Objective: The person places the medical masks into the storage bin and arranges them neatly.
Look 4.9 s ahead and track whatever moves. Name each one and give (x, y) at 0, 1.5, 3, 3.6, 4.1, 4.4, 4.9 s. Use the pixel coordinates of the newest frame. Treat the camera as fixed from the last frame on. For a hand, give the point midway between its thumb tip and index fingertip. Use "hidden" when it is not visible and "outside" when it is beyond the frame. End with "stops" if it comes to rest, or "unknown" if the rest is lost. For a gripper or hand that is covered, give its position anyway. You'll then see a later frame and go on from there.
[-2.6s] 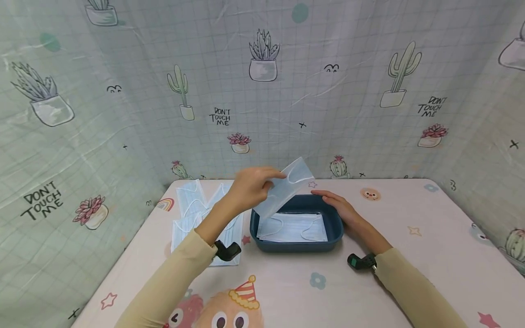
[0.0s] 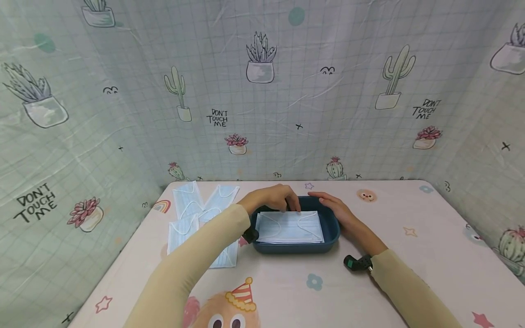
left hand: (290, 211) (206, 188) (172, 221) (172, 224) (167, 218) stops

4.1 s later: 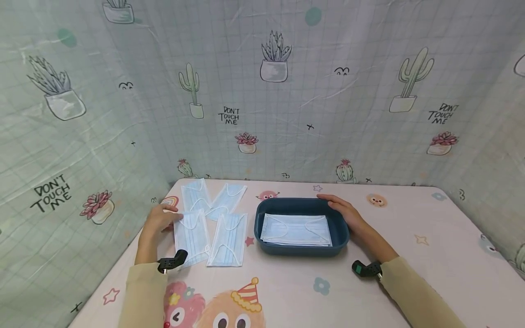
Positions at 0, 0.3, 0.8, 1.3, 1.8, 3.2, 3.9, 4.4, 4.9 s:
light blue medical mask: (192, 238) (191, 237) (192, 232) (194, 225) (196, 219) (201, 199) (208, 202) stops
left hand: (175, 216) (176, 215) (178, 215) (182, 212) (187, 208) (195, 192) (203, 192) (205, 193) (206, 194)

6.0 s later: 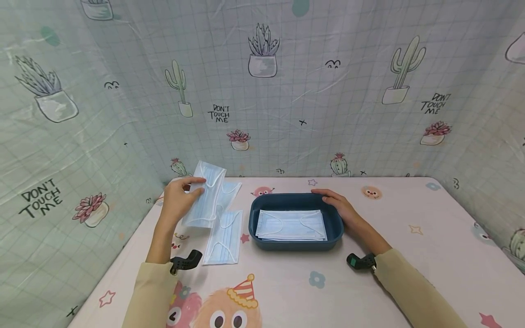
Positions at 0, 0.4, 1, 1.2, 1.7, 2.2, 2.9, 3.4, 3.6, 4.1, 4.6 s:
light blue medical mask: (204, 194) (207, 189) (208, 188) (214, 188) (244, 194) (277, 198) (290, 217) (291, 222) stops
left hand: (201, 185) (203, 182) (203, 180) (208, 179) (238, 184) (275, 188) (293, 209) (294, 217) (293, 215) (297, 215) (299, 215)

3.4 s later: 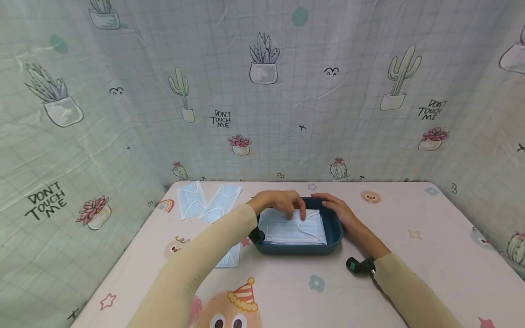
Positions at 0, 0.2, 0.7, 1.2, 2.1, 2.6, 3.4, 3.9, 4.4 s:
left hand: (294, 220) (293, 219) (296, 219) (299, 218) (290, 203) (263, 193) (225, 189) stops

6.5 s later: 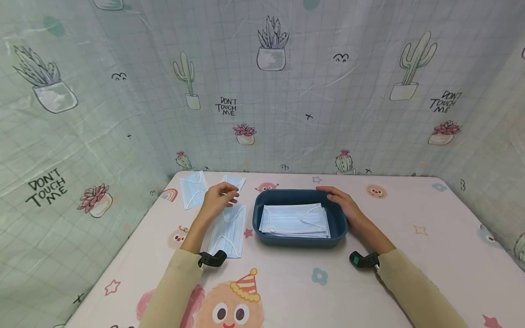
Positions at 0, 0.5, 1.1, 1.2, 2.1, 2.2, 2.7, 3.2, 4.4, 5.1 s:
light blue medical mask: (227, 231) (227, 231) (227, 231) (227, 231) (227, 231) (227, 231) (229, 231) (226, 233) (222, 197) (266, 189)
left hand: (235, 191) (235, 192) (241, 197) (243, 199) (246, 202) (243, 201) (222, 205) (220, 209) (220, 184) (263, 175)

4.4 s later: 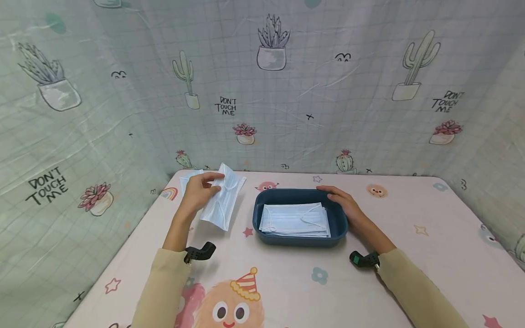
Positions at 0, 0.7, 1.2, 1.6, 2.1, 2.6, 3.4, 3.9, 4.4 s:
light blue medical mask: (221, 197) (266, 188) (297, 206) (293, 214) stops
left hand: (220, 183) (264, 175) (298, 194) (297, 202) (296, 206) (298, 205) (297, 199) (278, 182) (222, 166)

